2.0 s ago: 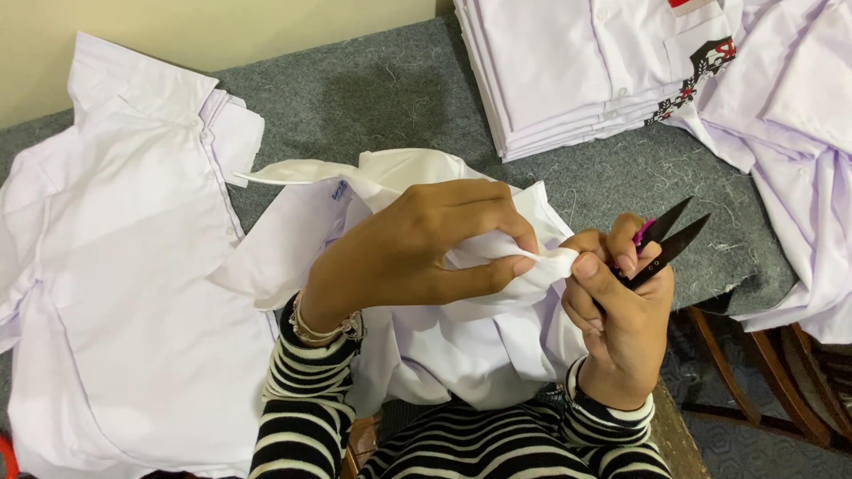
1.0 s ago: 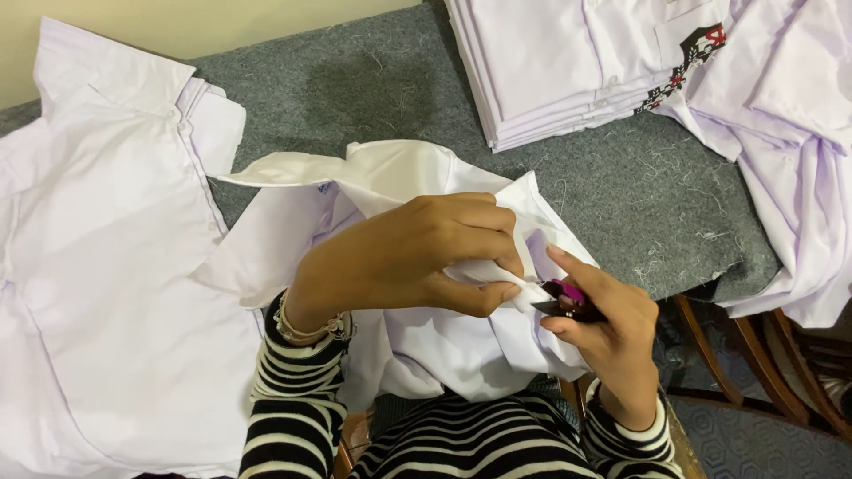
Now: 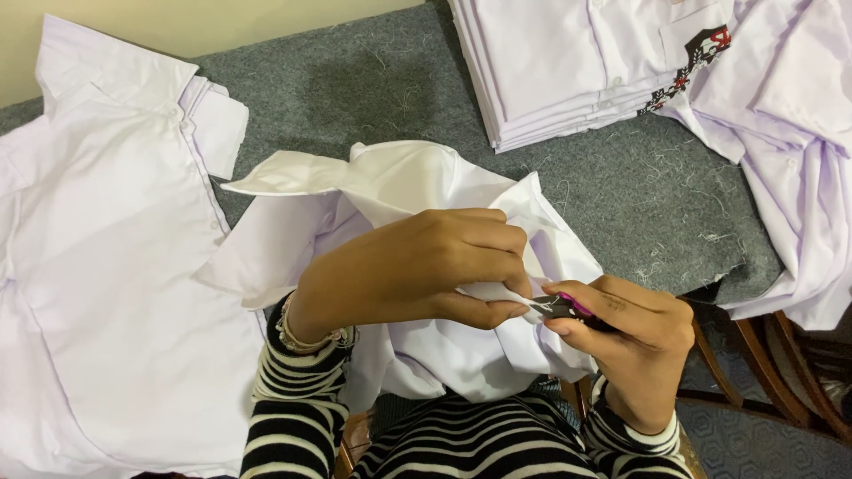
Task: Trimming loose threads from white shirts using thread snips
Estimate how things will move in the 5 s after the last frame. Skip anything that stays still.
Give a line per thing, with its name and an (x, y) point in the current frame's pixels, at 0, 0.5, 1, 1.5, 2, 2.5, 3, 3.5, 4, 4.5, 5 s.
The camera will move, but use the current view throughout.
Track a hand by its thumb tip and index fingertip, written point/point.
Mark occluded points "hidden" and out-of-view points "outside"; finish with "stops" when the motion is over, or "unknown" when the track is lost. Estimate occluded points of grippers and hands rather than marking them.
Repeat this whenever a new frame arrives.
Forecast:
black and magenta thread snips: (575, 311) (578, 306) (633, 268) (577, 308) (647, 262) (615, 244) (499, 190) (537, 130) (541, 134) (648, 30) (564, 92)
white collared shirt: (423, 283) (425, 283) (424, 282) (423, 281) (420, 281) (441, 280) (435, 275) (378, 248) (409, 230) (427, 231) (418, 223)
left hand: (524, 311)/(513, 307) (525, 309)/(510, 306) (524, 306)/(510, 303) (523, 308)/(509, 306) (521, 307)/(507, 301) (511, 268)/(449, 283) (384, 254)/(386, 271) (193, 111)/(221, 68) (362, 146)/(370, 138) (427, 155)/(411, 134) (458, 152)/(468, 135)
right hand: (546, 317)/(550, 284) (551, 306)/(558, 287) (602, 264)/(610, 239) (553, 316)/(557, 293) (619, 248)/(617, 243) (595, 277)/(600, 254) (473, 238)/(476, 214) (470, 157)/(520, 142) (498, 198)/(518, 155) (569, 65)/(634, 46) (475, 132)/(522, 131)

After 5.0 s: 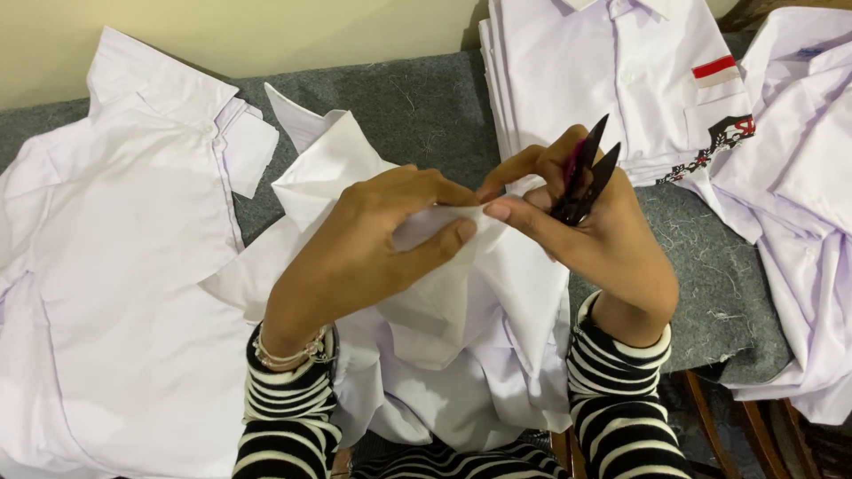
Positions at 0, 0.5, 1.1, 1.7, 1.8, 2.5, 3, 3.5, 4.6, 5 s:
black and magenta thread snips: (582, 182) (596, 162) (598, 305) (546, 290) (549, 296) (516, 324) (521, 313) (520, 312) (513, 303) (515, 304)
white collared shirt: (426, 286) (421, 286) (404, 280) (383, 283) (384, 286) (344, 275) (340, 269) (345, 272) (360, 276) (363, 278)
left hand: (473, 228)/(484, 208) (477, 240)/(474, 222) (458, 230)/(466, 217) (442, 227)/(469, 230) (440, 234)/(476, 230) (436, 270)/(462, 191) (433, 269)/(463, 195) (441, 271)/(477, 199) (423, 238)/(450, 200) (428, 238)/(443, 203)
right hand: (492, 206)/(537, 211) (495, 210)/(570, 191) (579, 278)/(578, 355) (532, 299)/(524, 281) (511, 277)/(529, 351) (482, 310)/(511, 388) (491, 301)/(511, 378) (490, 296)/(519, 374) (478, 294)/(507, 329) (479, 296)/(517, 320)

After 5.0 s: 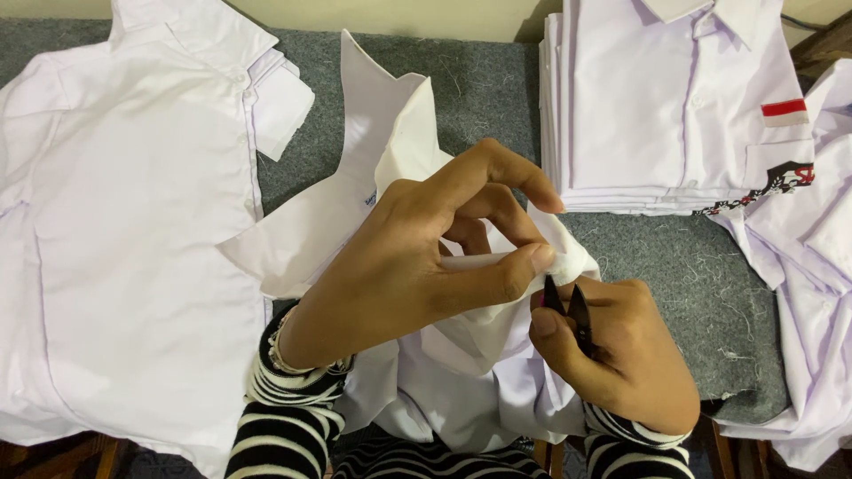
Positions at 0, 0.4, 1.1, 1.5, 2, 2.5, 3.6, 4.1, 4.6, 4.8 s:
black and magenta thread snips: (574, 326) (574, 328) (581, 321) (544, 325) (539, 313) (537, 304) (687, 263) (681, 245) (702, 232) (709, 222)
white collared shirt: (426, 277) (425, 277) (424, 278) (421, 279) (448, 276) (456, 276) (462, 302) (459, 293) stops
left hand: (547, 256)/(551, 215) (545, 259)/(545, 211) (547, 258)/(530, 209) (530, 272)/(517, 220) (541, 268)/(523, 226) (541, 277)/(527, 252) (538, 271)/(539, 219) (533, 242)/(543, 252) (558, 244)/(558, 245) (566, 252)/(554, 233)
right hand: (539, 312)/(570, 342) (541, 314)/(573, 342) (547, 310)/(558, 356) (555, 324)/(510, 335) (580, 266)/(521, 333) (552, 272)/(541, 335) (579, 255)/(656, 263) (569, 249)/(649, 251) (576, 234)/(672, 241) (583, 224)/(678, 230)

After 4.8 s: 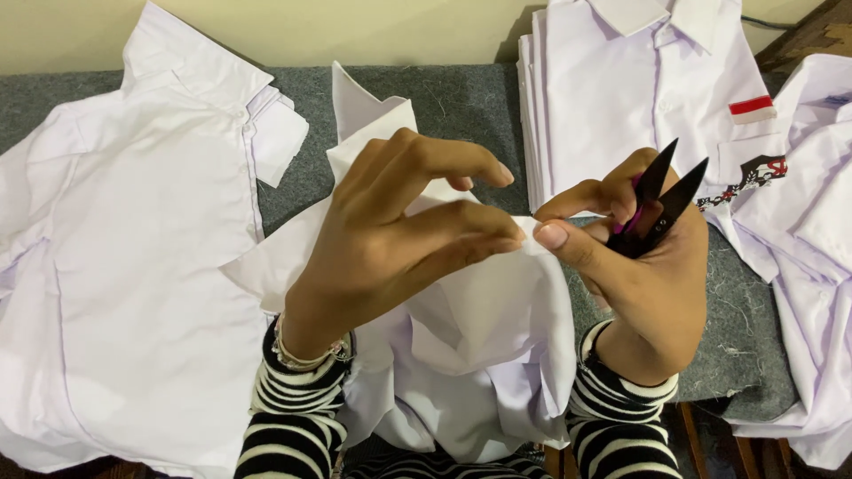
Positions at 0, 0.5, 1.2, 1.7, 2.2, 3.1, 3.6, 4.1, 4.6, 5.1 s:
black and magenta thread snips: (651, 212) (574, 191) (552, 210) (534, 193) (533, 193) (539, 204) (540, 207) (540, 208) (555, 202) (543, 173)
white collared shirt: (433, 286) (427, 286) (419, 283) (416, 278) (413, 280) (412, 280) (412, 280) (413, 281) (412, 280) (417, 285)
left hand: (515, 244)/(508, 229) (484, 198)/(472, 209) (486, 196)/(475, 201) (483, 187)/(479, 190) (479, 179)/(472, 193) (484, 188)/(471, 198) (484, 193)/(470, 196) (485, 195)/(465, 200) (478, 187)/(461, 193) (449, 157)/(429, 157)
right hand: (542, 221)/(626, 221) (506, 216)/(535, 202) (511, 224)/(533, 194) (493, 193)/(514, 173) (488, 186)/(548, 166) (489, 203)/(557, 177) (487, 206)/(558, 176) (493, 207)/(557, 177) (509, 207)/(575, 166) (507, 183)/(512, 163)

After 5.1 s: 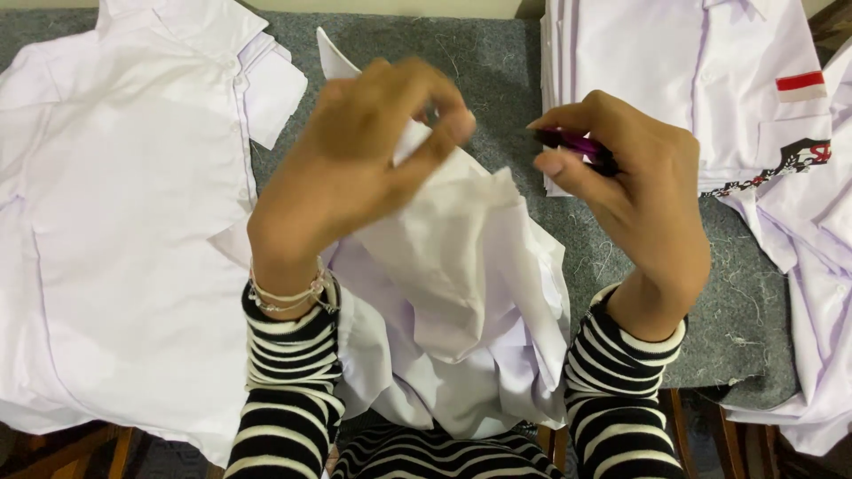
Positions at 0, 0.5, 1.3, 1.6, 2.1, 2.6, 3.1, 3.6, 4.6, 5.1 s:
black and magenta thread snips: (578, 148) (562, 187) (570, 184) (635, 127) (648, 116) (628, 160) (642, 211) (629, 203) (710, 134) (694, 175)
white collared shirt: (429, 269) (434, 269) (430, 267) (434, 266) (449, 267) (469, 269) (456, 263) (450, 265) (465, 258) (452, 263)
left hand: (473, 123)/(448, 123) (487, 197)/(480, 204) (489, 204)/(486, 205) (489, 208)/(485, 208) (485, 226)/(460, 234) (425, 242)/(405, 236) (302, 159)/(266, 176) (489, 191)/(467, 187) (412, 130)/(407, 137) (513, 184)/(494, 185)
right hand: (537, 157)/(541, 133) (534, 218)/(537, 168) (537, 203)/(543, 174) (604, 138)/(605, 112) (596, 83)/(613, 63) (568, 152)/(529, 180) (570, 241)/(565, 217) (575, 207)/(546, 188) (639, 121)/(616, 122) (615, 167)/(613, 186)

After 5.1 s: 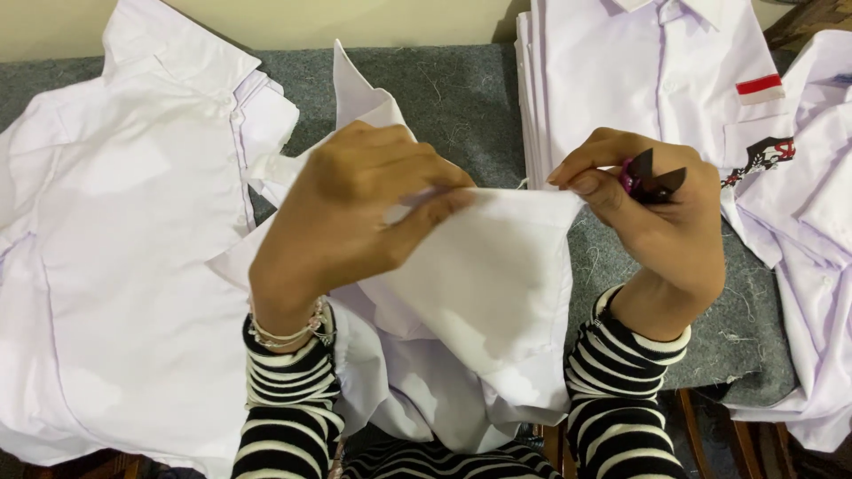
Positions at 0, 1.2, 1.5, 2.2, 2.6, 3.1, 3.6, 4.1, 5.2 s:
black and magenta thread snips: (648, 180) (645, 139) (579, 201) (581, 190) (601, 175) (610, 222) (633, 199) (622, 189) (632, 219)
left hand: (478, 197)/(464, 199) (471, 183)/(463, 198) (475, 177)/(473, 201) (474, 160)/(497, 127) (470, 181)/(481, 188) (414, 176)/(481, 184) (411, 176)/(476, 187) (413, 187)/(482, 195) (502, 208)/(481, 223)
right hand: (578, 177)/(578, 194) (591, 105)/(586, 124) (498, 203)/(502, 165) (494, 176)/(510, 166) (537, 143)/(529, 151) (541, 274)/(555, 236) (569, 197)/(586, 211) (520, 222)/(549, 155) (536, 234)/(589, 222)

